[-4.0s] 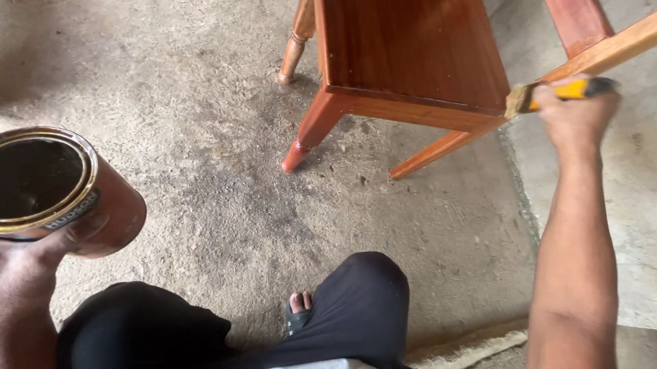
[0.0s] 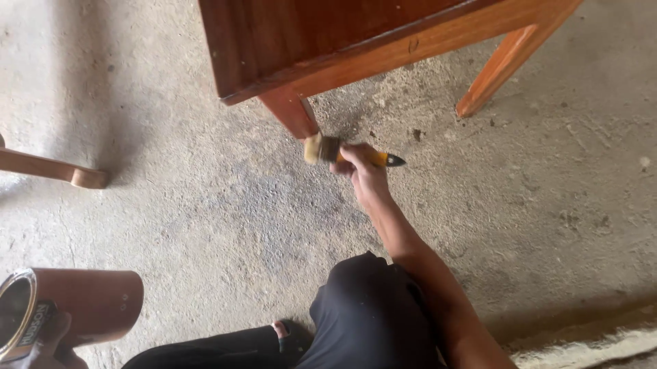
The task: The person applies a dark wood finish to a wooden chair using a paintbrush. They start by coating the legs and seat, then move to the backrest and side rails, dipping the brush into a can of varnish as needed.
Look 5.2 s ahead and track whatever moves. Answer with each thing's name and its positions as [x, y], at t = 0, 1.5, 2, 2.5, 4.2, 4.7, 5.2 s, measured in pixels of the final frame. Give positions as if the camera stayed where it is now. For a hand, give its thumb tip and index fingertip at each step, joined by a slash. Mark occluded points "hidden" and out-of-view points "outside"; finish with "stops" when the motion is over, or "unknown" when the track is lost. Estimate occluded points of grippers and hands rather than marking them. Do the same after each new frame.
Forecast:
yellow-handled paintbrush: [352, 155] [360, 116] [617, 45] [617, 31] outside hidden hidden
open orange can of varnish: [64, 310] hidden hidden hidden hidden [63, 92] hidden
right hand: [349, 148]/[346, 149] [350, 116]/[359, 102] [616, 32]/[631, 33] [596, 23]/[612, 20] outside unknown

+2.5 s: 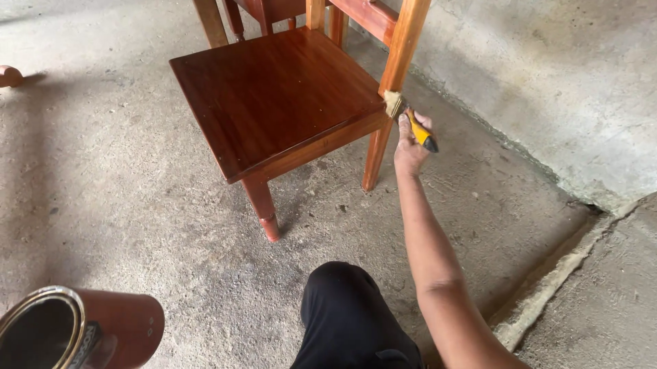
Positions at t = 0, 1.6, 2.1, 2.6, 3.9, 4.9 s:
yellow-handled paintbrush: [411, 121] [337, 94] outside hidden hidden outside
open orange can of varnish: hidden hidden [182, 157] hidden outside outside
right hand: [401, 118]/[407, 116] [326, 98]/[329, 93] [131, 25]/outside unknown

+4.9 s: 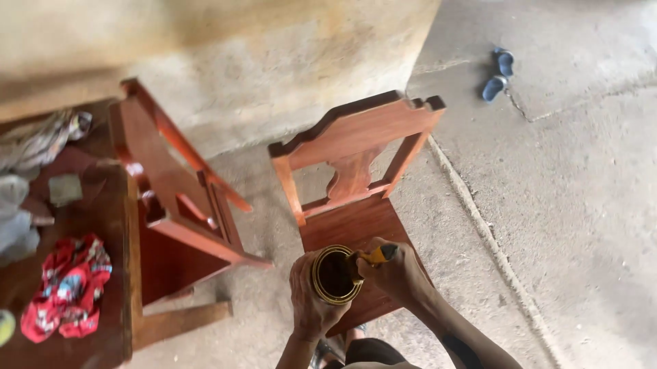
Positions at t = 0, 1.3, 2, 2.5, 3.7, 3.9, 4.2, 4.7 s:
yellow-handled paintbrush: [372, 258] [321, 182] [321, 174] [388, 162] [349, 172] [379, 168] [374, 174] [385, 174]
open orange can of varnish: [336, 275] [234, 261] [239, 260] [242, 265] [267, 271] stops
left hand: [354, 284]/[319, 254] [257, 280]/[234, 240] [259, 276]/[230, 236] [261, 283]/[245, 246] [286, 285]/[258, 247] [290, 281]/[255, 247] [284, 282]/[245, 253] [283, 280]/[241, 251]
right hand: [360, 260]/[369, 259] [311, 171]/[322, 166] [311, 165]/[317, 163] [380, 155]/[382, 157] [344, 167]/[349, 164] [373, 167]/[375, 168] [367, 167]/[372, 168] [376, 166]/[380, 165]

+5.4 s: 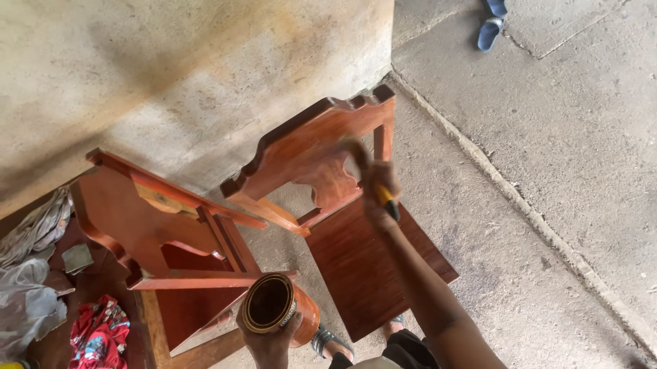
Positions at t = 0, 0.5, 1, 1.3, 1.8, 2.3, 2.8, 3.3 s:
yellow-handled paintbrush: [372, 177] [310, 217] [326, 204] [332, 211] [302, 237] [362, 181] [342, 169] [298, 220]
open orange can of varnish: [278, 306] [269, 309] [267, 311] [266, 311] [266, 311] [273, 316] [276, 316] [284, 308]
left hand: [298, 314]/[250, 294] [289, 315]/[240, 299] [287, 319]/[243, 297] [287, 320]/[242, 298] [289, 321]/[244, 297] [295, 326]/[255, 297] [301, 328]/[261, 298] [308, 320]/[263, 293]
right hand: [364, 172]/[367, 171] [303, 213]/[306, 205] [319, 196]/[329, 190] [321, 214]/[328, 206] [296, 225]/[299, 222] [347, 173]/[355, 171] [340, 171]/[338, 156] [288, 215]/[292, 209]

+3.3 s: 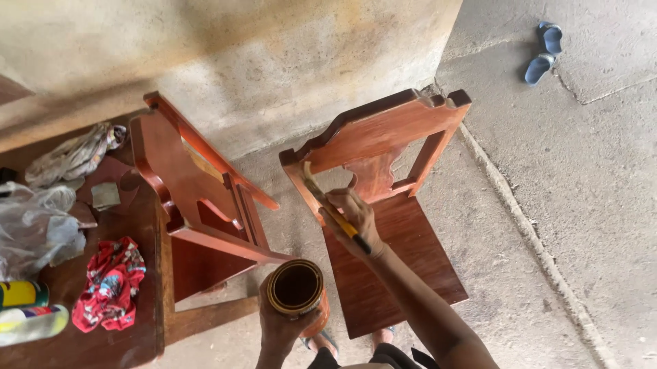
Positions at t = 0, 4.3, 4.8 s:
yellow-handled paintbrush: [335, 211] [410, 218] hidden
open orange can of varnish: [298, 293] [298, 297] [302, 277]
left hand: [319, 310]/[281, 274] [312, 301]/[289, 285] [314, 274]/[283, 276]
right hand: [325, 204]/[333, 199] [404, 214]/[411, 212] [476, 100]/[488, 104]

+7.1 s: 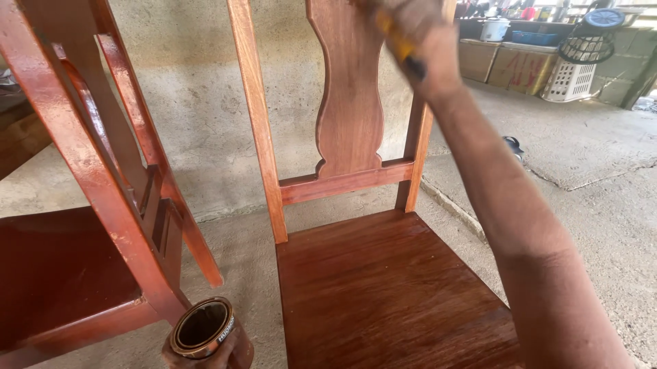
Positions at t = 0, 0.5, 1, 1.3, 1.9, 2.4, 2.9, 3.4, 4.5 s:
yellow-handled paintbrush: [394, 33] [400, 31] [369, 114] [369, 90] [362, 105] [340, 24] [358, 19] [365, 84] [323, 72]
open orange can of varnish: [209, 334] [214, 331] [206, 334] [208, 338] [211, 341] [209, 343] [210, 340] [204, 338] [180, 342]
left hand: [229, 332]/[183, 323] [234, 335]/[228, 329] [230, 331]/[180, 323] [233, 336]/[235, 326] [239, 340]/[180, 334] [240, 339]/[175, 338] [238, 334]/[172, 340] [233, 334]/[169, 335] outside
right hand: [391, 38]/[392, 24] [382, 55]/[378, 39] [361, 115]/[370, 115] [358, 102]/[353, 91] [353, 119]/[348, 104] [329, 24]/[328, 4] [349, 46]/[343, 27] [352, 91]/[352, 78] [306, 71]/[317, 58]

